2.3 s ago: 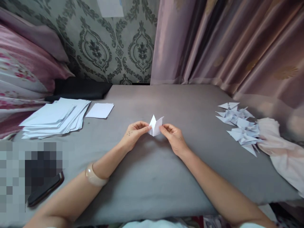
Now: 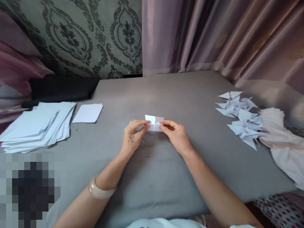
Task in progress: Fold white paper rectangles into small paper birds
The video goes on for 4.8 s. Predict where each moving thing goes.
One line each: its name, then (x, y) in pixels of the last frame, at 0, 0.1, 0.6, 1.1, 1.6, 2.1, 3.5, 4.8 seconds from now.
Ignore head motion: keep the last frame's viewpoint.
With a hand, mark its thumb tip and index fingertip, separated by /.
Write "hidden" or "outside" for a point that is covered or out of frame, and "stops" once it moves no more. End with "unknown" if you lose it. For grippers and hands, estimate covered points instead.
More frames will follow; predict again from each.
white folded origami paper: (154, 123) (155, 123) (155, 123) (155, 123) (155, 126) (155, 128) (158, 137) (154, 130)
left hand: (150, 126)/(151, 123) (150, 126)/(151, 123) (150, 127)/(152, 125) (150, 127)/(152, 126) (152, 128)/(152, 128) (152, 130)/(152, 130) (155, 133)/(155, 134) (154, 131)/(154, 132)
right hand: (160, 126)/(159, 122) (161, 125)/(159, 123) (160, 126)/(158, 123) (161, 125)/(159, 124) (159, 127)/(158, 125) (158, 129)/(156, 129) (161, 133)/(160, 135) (160, 132)/(156, 132)

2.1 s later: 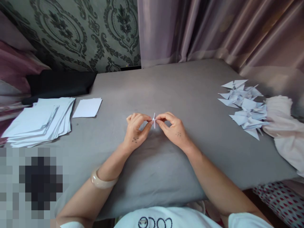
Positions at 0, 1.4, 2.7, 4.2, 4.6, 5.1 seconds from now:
white folded origami paper: (154, 120) (158, 128) (153, 122) (155, 127) (156, 129) (155, 117)
right hand: (157, 121)/(155, 121) (160, 124)/(160, 126) (159, 123)/(155, 124) (159, 126)/(156, 127) (159, 124)/(156, 125) (162, 126)/(156, 124)

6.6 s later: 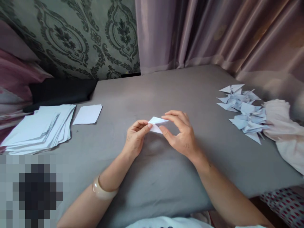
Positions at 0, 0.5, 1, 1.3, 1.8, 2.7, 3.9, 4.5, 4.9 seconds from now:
white folded origami paper: (156, 124) (156, 134) (157, 131) (155, 130) (156, 132) (157, 132) (155, 122) stops
left hand: (152, 125)/(148, 124) (155, 129)/(154, 128) (158, 132)/(153, 128) (156, 130)/(154, 129) (155, 129)/(154, 129) (159, 134)/(159, 132) (154, 129)/(150, 125) (154, 129)/(153, 130) (155, 129)/(151, 125)
right hand: (164, 126)/(163, 120) (159, 130)/(159, 132) (160, 127)/(161, 127) (158, 128)/(159, 129) (158, 129)/(160, 130) (159, 132)/(155, 121) (157, 129)/(158, 125) stops

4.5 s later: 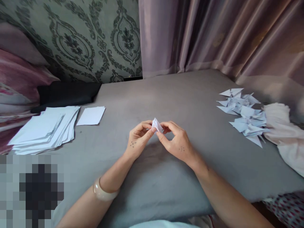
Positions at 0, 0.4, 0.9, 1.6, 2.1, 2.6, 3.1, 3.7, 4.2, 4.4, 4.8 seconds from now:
white folded origami paper: (157, 125) (155, 125) (156, 125) (156, 126) (156, 127) (155, 128) (156, 132) stops

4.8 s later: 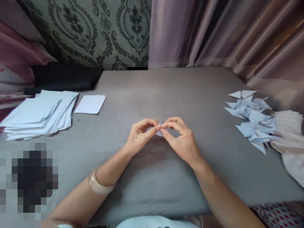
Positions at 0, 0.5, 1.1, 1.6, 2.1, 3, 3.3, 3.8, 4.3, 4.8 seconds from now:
white folded origami paper: (160, 130) (157, 130) (157, 126) (156, 129) (155, 132) (162, 124) (159, 125) (160, 126) (161, 124) (163, 133)
left hand: (160, 127)/(159, 127) (157, 123)/(155, 124) (160, 127)/(158, 123) (161, 130)/(157, 131) (160, 124)/(156, 131) (160, 126)/(158, 124) (159, 126)/(160, 123) (156, 128)/(160, 126) (155, 128)/(161, 127) (155, 132)/(165, 133)
right hand: (163, 129)/(161, 128) (160, 130)/(163, 122) (159, 130)/(158, 130) (157, 131)/(159, 134) (156, 133)/(159, 136) (161, 127)/(162, 125) (158, 128)/(158, 127) (165, 127)/(167, 123) (167, 127)/(166, 122) (167, 132)/(162, 133)

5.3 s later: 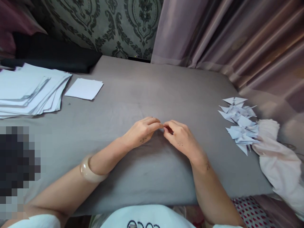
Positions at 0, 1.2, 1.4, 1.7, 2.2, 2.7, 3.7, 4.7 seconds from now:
white folded origami paper: (162, 129) (163, 124) (162, 128) (159, 122) (160, 122) (158, 121) (158, 115) (161, 113)
left hand: (155, 127)/(165, 129) (165, 122)/(162, 123) (165, 124)/(162, 125) (162, 119)/(158, 120) (162, 123)/(157, 123) (158, 116)/(156, 121) (162, 122)/(158, 125) (162, 123)/(159, 126)
right hand: (166, 129)/(162, 130) (164, 120)/(163, 123) (166, 119)/(165, 126) (164, 117)/(157, 121) (162, 121)/(159, 121) (159, 118)/(159, 121) (159, 116)/(160, 117) (162, 120)/(164, 116)

